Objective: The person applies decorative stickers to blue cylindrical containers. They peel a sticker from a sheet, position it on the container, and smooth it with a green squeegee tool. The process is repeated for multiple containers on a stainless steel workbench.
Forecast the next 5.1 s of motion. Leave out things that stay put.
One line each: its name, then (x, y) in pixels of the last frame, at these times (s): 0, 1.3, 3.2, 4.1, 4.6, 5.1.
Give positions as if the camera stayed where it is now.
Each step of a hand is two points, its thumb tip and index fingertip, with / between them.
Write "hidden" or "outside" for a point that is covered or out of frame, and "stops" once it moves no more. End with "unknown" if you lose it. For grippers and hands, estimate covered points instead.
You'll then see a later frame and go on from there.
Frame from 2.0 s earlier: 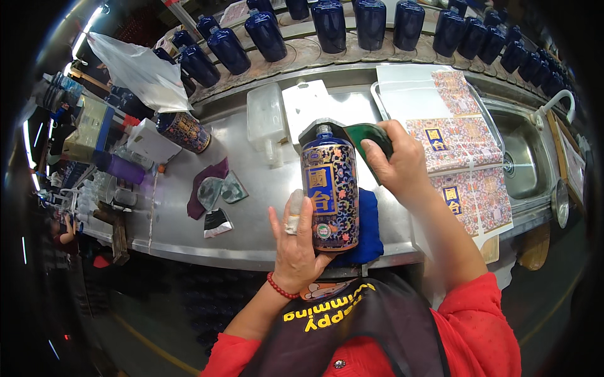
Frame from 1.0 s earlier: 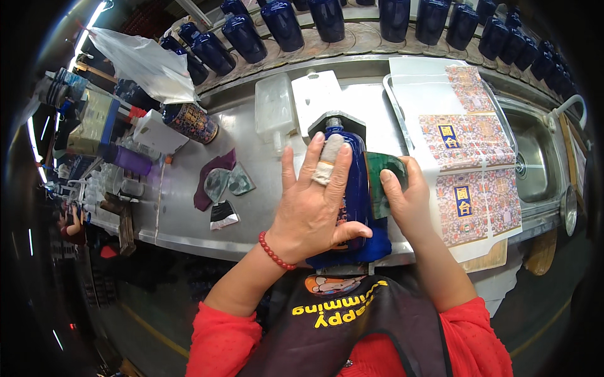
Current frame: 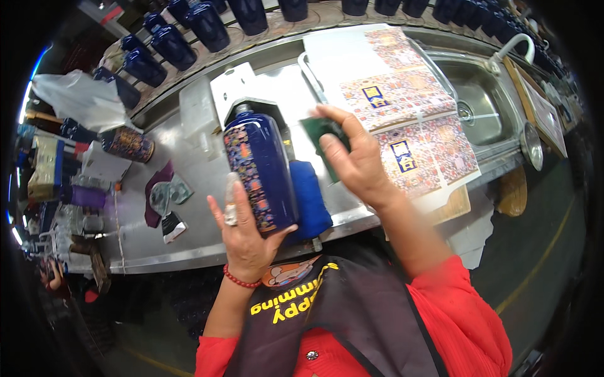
dark blue bottle with patterned decal: (261, 172) (256, 179) (260, 170) (260, 170) (260, 170) (244, 175)
floral decal with gold characters: (393, 50) (391, 41) (266, 213) (302, 241) (281, 178) (268, 168)
left hand: (294, 227)/(234, 184) (278, 243)/(222, 201) (250, 231)/(218, 149) (256, 233)/(259, 231) (242, 149)/(241, 153) (220, 140)/(218, 132)
right hand: (326, 138)/(319, 117) (397, 24)/(402, 23) (324, 159)/(339, 143) (340, 234)/(367, 214) (303, 125)/(321, 132) (305, 113)/(322, 126)

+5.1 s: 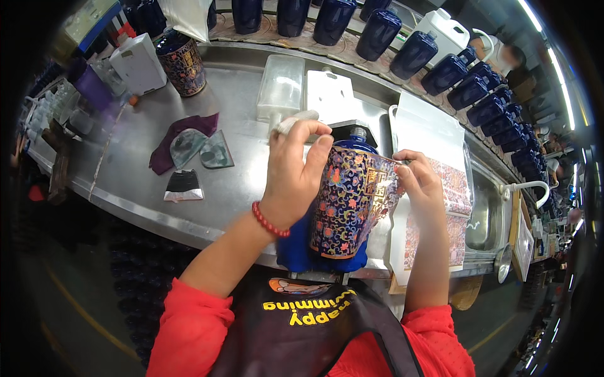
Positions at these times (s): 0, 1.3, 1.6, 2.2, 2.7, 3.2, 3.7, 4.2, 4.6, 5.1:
left hand: (337, 148)/(331, 136) (364, 228)/(358, 163) (364, 229)/(358, 162) (347, 225)/(337, 162) (340, 237)/(314, 165) (350, 260)/(311, 190) (348, 253)/(313, 189) (342, 248)/(333, 191) (348, 239)/(339, 182) unknown
right hand: (397, 168)/(398, 185) (409, 175)/(386, 181) (390, 197)/(380, 191) (377, 198)/(361, 197) (385, 211)/(382, 217) (397, 210)/(397, 209) (398, 211)/(398, 210) (398, 211)/(395, 218) (393, 210)/(387, 218) (391, 208)/(383, 218)

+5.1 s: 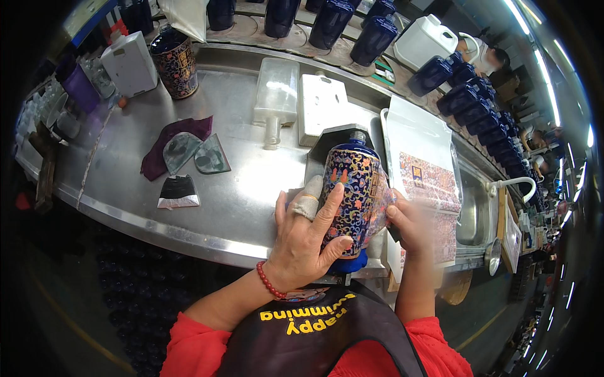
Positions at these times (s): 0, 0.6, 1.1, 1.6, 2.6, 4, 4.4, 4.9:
right hand: (387, 209)/(380, 218) (377, 206)/(376, 219) (359, 243)/(371, 197) (351, 247)/(369, 193) (350, 245)/(367, 194) (355, 224)/(375, 163) stops

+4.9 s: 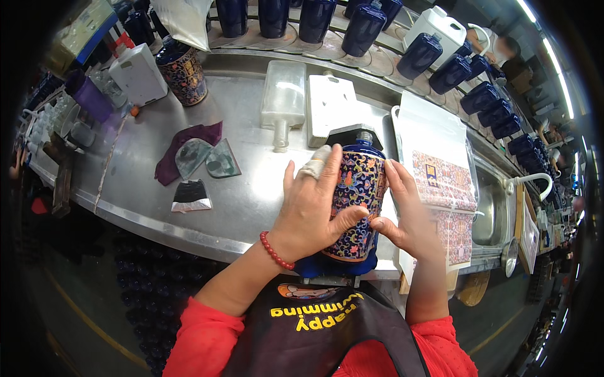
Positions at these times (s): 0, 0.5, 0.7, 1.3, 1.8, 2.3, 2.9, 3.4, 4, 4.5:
left hand: (370, 219)/(341, 146) (357, 217)/(341, 155) (361, 222)/(344, 155) (340, 258)/(323, 183) (346, 226)/(337, 161) (344, 228)/(327, 156) (343, 229)/(325, 158) (345, 226)/(328, 155) (346, 227)/(329, 155) (349, 219)/(331, 148)
right hand: (365, 228)/(385, 163) (367, 223)/(387, 162) (375, 216)/(396, 160) (374, 252)/(390, 211) (346, 277)/(359, 240) (374, 198)/(379, 166) (366, 208)/(377, 166) (359, 235)/(375, 171) (352, 255)/(375, 175) (354, 238)/(380, 164)

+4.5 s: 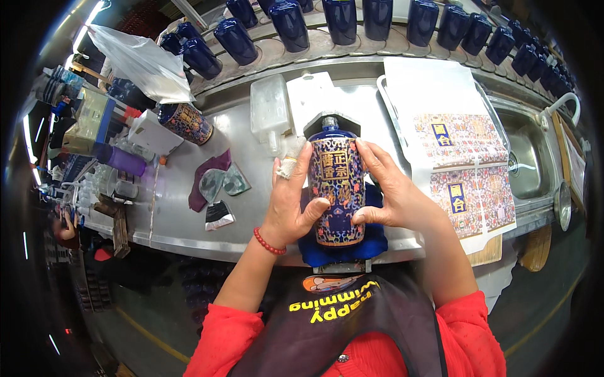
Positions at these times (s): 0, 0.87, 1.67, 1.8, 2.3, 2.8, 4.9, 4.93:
green squeegee: hidden (316, 166) (337, 233) (343, 278) (381, 196) hidden hidden hidden
floral decal with gold characters: (337, 190) (336, 192) (338, 184) (339, 185) (337, 187) (325, 186) stops
left hand: (332, 205)/(305, 144) (315, 212)/(291, 148) (331, 270)/(323, 227) (329, 266)/(320, 228) (347, 243)/(339, 204) (338, 238)/(326, 201) (355, 206)/(329, 139) (355, 206)/(329, 139)
right hand: (353, 222)/(359, 142) (336, 174)/(336, 171) (359, 245)/(351, 236) (358, 267)/(351, 262) (385, 188)/(385, 165) (360, 244)/(368, 201) (355, 221)/(363, 170) (356, 215)/(365, 164)

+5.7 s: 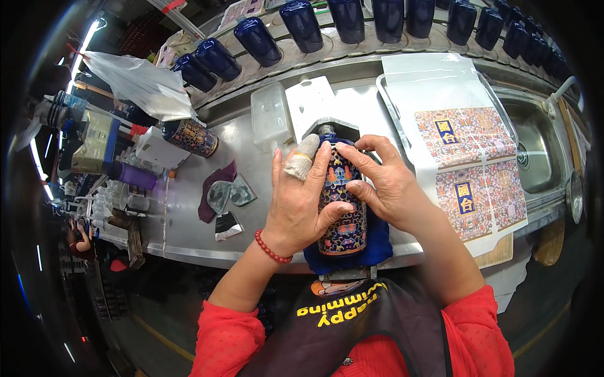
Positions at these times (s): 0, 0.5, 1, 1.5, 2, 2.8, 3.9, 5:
green squeegee: hidden hidden hidden hidden (364, 158) (372, 217) (381, 189) (378, 188)
right hand: (350, 186)/(344, 148) (351, 184)/(346, 146) (351, 187)/(344, 148) (354, 188)/(350, 142) (361, 171)/(359, 152) (368, 226)/(356, 217) (378, 181)/(380, 178) (377, 184)/(378, 178)

